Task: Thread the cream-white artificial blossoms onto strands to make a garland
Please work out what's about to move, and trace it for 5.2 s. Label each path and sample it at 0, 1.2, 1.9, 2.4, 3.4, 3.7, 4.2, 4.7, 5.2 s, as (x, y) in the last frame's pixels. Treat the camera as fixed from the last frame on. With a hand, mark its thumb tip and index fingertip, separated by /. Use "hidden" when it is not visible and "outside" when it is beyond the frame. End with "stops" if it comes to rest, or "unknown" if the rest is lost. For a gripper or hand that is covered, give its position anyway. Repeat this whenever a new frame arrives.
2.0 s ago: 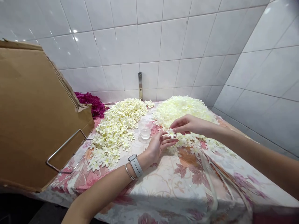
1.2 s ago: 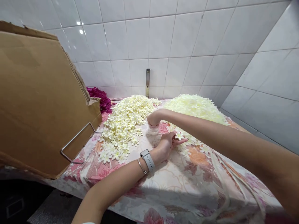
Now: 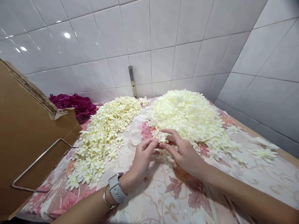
cream-white artificial blossom: (160, 136) (166, 137) (168, 135) (169, 134) (160, 138) (170, 129) (174, 129) (164, 139) (161, 141)
left hand: (160, 141)/(161, 144) (157, 139)/(161, 140) (157, 139)/(160, 141) (156, 139)/(160, 142) (163, 143)/(158, 137) (159, 140)/(157, 133) (164, 150)/(159, 137) (164, 143)/(168, 143) (163, 142)/(163, 143)
right hand: (161, 143)/(156, 134) (168, 137)/(177, 146) (169, 131)/(175, 143) (170, 130)/(169, 137) (166, 142)/(157, 138) (171, 130)/(170, 138) (172, 129)/(167, 124) (166, 138)/(169, 141) (166, 140)/(162, 141)

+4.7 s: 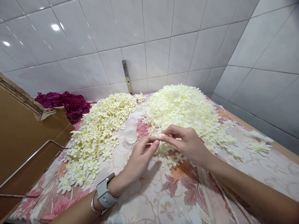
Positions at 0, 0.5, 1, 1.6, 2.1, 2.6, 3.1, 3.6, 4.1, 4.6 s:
cream-white artificial blossom: (159, 137) (156, 139) (156, 140) stops
left hand: (159, 141)/(163, 141) (158, 141)/(158, 141) (159, 143)/(159, 144) (159, 143)/(157, 143) (160, 144)/(159, 144) (159, 143)/(157, 143) stops
right hand: (161, 136)/(164, 139) (161, 138)/(157, 139) (160, 140)/(159, 144) (160, 140)/(160, 144) (160, 142)/(159, 146) (162, 139)/(160, 144) (161, 142)/(159, 146) (160, 143)/(160, 145) (160, 142)/(161, 140) (162, 138)/(163, 135)

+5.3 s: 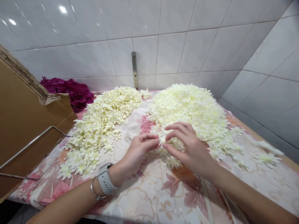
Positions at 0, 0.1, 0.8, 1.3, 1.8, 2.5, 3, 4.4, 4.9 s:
cream-white artificial blossom: (162, 141) (162, 141) (162, 141) (162, 140) (163, 140) (165, 141) (165, 138) (165, 136) (163, 138)
left hand: (162, 141)/(161, 140) (162, 141)/(161, 141) (162, 141)/(161, 139) (163, 141)/(158, 139) (164, 142)/(160, 139) (166, 140)/(166, 146) (166, 141)/(163, 141) (163, 139)/(161, 145) (164, 141)/(162, 150)
right hand: (167, 141)/(168, 142) (167, 142)/(168, 146) (167, 141)/(167, 146) (170, 137)/(171, 131) (167, 139)/(166, 141) (165, 142)/(170, 146) (169, 136)/(169, 140) (171, 135)/(170, 138) (165, 141)/(169, 146)

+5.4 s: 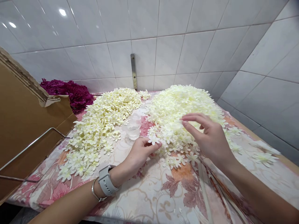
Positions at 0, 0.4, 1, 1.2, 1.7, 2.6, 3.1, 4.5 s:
cream-white artificial blossom: hidden hidden hidden hidden (115, 138) (105, 142) (104, 154) (166, 139)
left hand: (163, 143)/(155, 153) (159, 152)/(161, 156) (177, 112)/(187, 100) (154, 102)/(158, 96) (112, 140)/(115, 143) (101, 143)/(105, 144) (95, 165)/(101, 155) (176, 143)/(179, 153)
right hand: (180, 123)/(178, 122) (161, 148)/(161, 152) (209, 111)/(203, 114) (205, 113)/(200, 117) (187, 123)/(185, 127) (117, 132)/(119, 128) (121, 135)/(124, 134) (174, 142)/(163, 138)

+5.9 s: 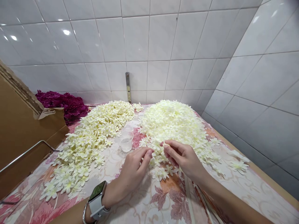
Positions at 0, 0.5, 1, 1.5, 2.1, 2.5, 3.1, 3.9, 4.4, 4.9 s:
cream-white artificial blossom: (164, 144) (170, 142) (167, 141) (169, 138) (169, 140) (166, 145) (156, 153) (159, 154) (161, 157) (158, 154)
left hand: (151, 151)/(155, 156) (151, 151)/(155, 156) (151, 151)/(155, 156) (151, 151)/(156, 156) (152, 151)/(156, 157) (153, 151)/(156, 159) (157, 153)/(162, 159) (161, 163)/(166, 159) (158, 160)/(162, 158) (160, 159)/(161, 158)
right hand: (164, 146)/(164, 154) (168, 141)/(178, 156) (167, 141)/(168, 150) (168, 140)/(163, 136) (170, 137)/(165, 141) (164, 145)/(162, 151) (158, 157)/(154, 148) (161, 157)/(155, 150) (161, 156)/(164, 164) (160, 157)/(153, 144)

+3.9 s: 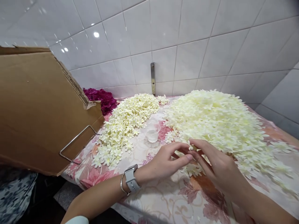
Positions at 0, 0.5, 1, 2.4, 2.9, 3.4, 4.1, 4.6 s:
left hand: (194, 156)/(200, 154) (191, 153)/(195, 153) (194, 152)/(193, 152) (191, 152)/(190, 157) (189, 151)/(187, 156) (187, 150)/(185, 155) (190, 151)/(188, 155) (188, 152)/(186, 154)
right hand: (194, 150)/(187, 143) (195, 150)/(196, 158) (193, 150)/(184, 136) (192, 148)/(191, 151) (189, 150)/(191, 153) (193, 145)/(195, 143) (191, 147)/(193, 152) (191, 146)/(191, 152)

